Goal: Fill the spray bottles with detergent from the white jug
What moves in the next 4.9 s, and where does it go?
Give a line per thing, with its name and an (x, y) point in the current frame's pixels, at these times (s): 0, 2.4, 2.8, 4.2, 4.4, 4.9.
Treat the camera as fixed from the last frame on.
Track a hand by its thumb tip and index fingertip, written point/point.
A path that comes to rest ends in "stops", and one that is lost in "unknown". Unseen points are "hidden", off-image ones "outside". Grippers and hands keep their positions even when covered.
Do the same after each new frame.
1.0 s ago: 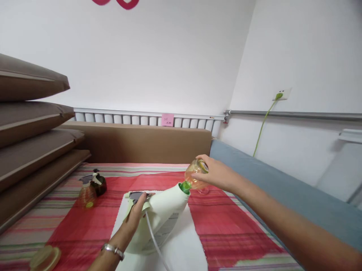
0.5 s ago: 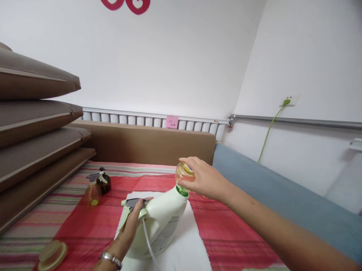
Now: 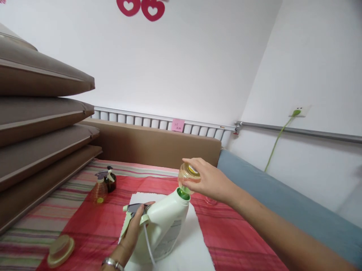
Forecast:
yellow-green clear spray bottle: (189, 176) outside outside outside stops
grey and pale green spray head with tube: hidden (91, 232) hidden (119, 239) (121, 239) (117, 239)
right hand: (186, 180)/(182, 161) outside outside outside outside outside/(164, 267)

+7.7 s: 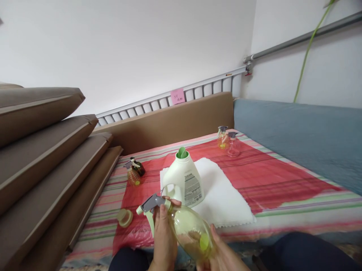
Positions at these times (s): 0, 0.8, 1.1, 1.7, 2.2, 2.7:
yellow-green clear spray bottle: (192, 232) (194, 236) (193, 230) (196, 242) (192, 233) (194, 238)
grey and pale green spray head with tube: hidden (160, 203) (160, 208) (168, 201) (164, 195) (165, 195)
right hand: (205, 221)/(186, 237) (203, 222)/(184, 241) (207, 229)/(190, 231) (203, 218)/(184, 244) (207, 224)/(188, 242) (199, 220)/(184, 241)

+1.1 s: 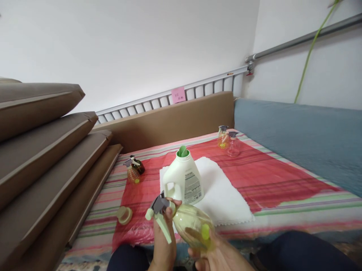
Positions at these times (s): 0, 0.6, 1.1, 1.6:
yellow-green clear spray bottle: (193, 227) (196, 239) (192, 231) (194, 236)
grey and pale green spray head with tube: (160, 205) (168, 199) (164, 193) (165, 193)
right hand: (207, 227)/(190, 229) (202, 216)/(183, 242) (207, 222)/(188, 240) (199, 218)/(184, 238)

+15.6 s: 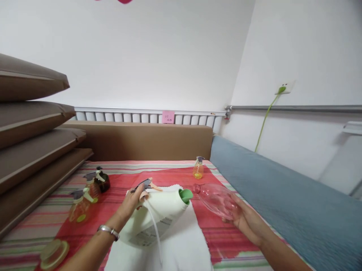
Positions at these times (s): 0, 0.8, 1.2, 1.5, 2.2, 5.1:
white detergent jug: hidden (155, 217) (154, 218) (154, 218) (154, 219) (140, 207)
pink clear spray bottle: (217, 201) (219, 195) (219, 192) (218, 190) (199, 180) (146, 265)
grey and peach spray head with tube: hidden (149, 187) (150, 187) (149, 187) (149, 188) (110, 219)
right hand: (227, 195)/(222, 190) (222, 182)/(220, 180) (218, 178)/(219, 176) (216, 178)/(219, 174) (199, 188)/(197, 170) (161, 251)/(154, 257)

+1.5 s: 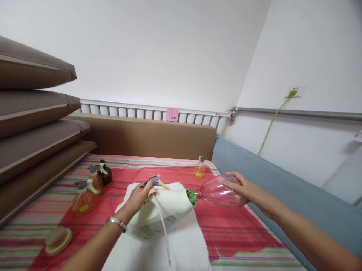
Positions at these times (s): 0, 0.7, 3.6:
white detergent jug: (157, 213) (158, 214) (144, 201)
pink clear spray bottle: (222, 190) (205, 180) (147, 257)
grey and peach spray head with tube: (153, 183) (153, 183) (114, 211)
left hand: (153, 180)/(155, 193) (153, 180)/(155, 193) (111, 210)/(123, 208)
right hand: (222, 178)/(223, 175) (204, 187)/(203, 169) (162, 245)/(155, 250)

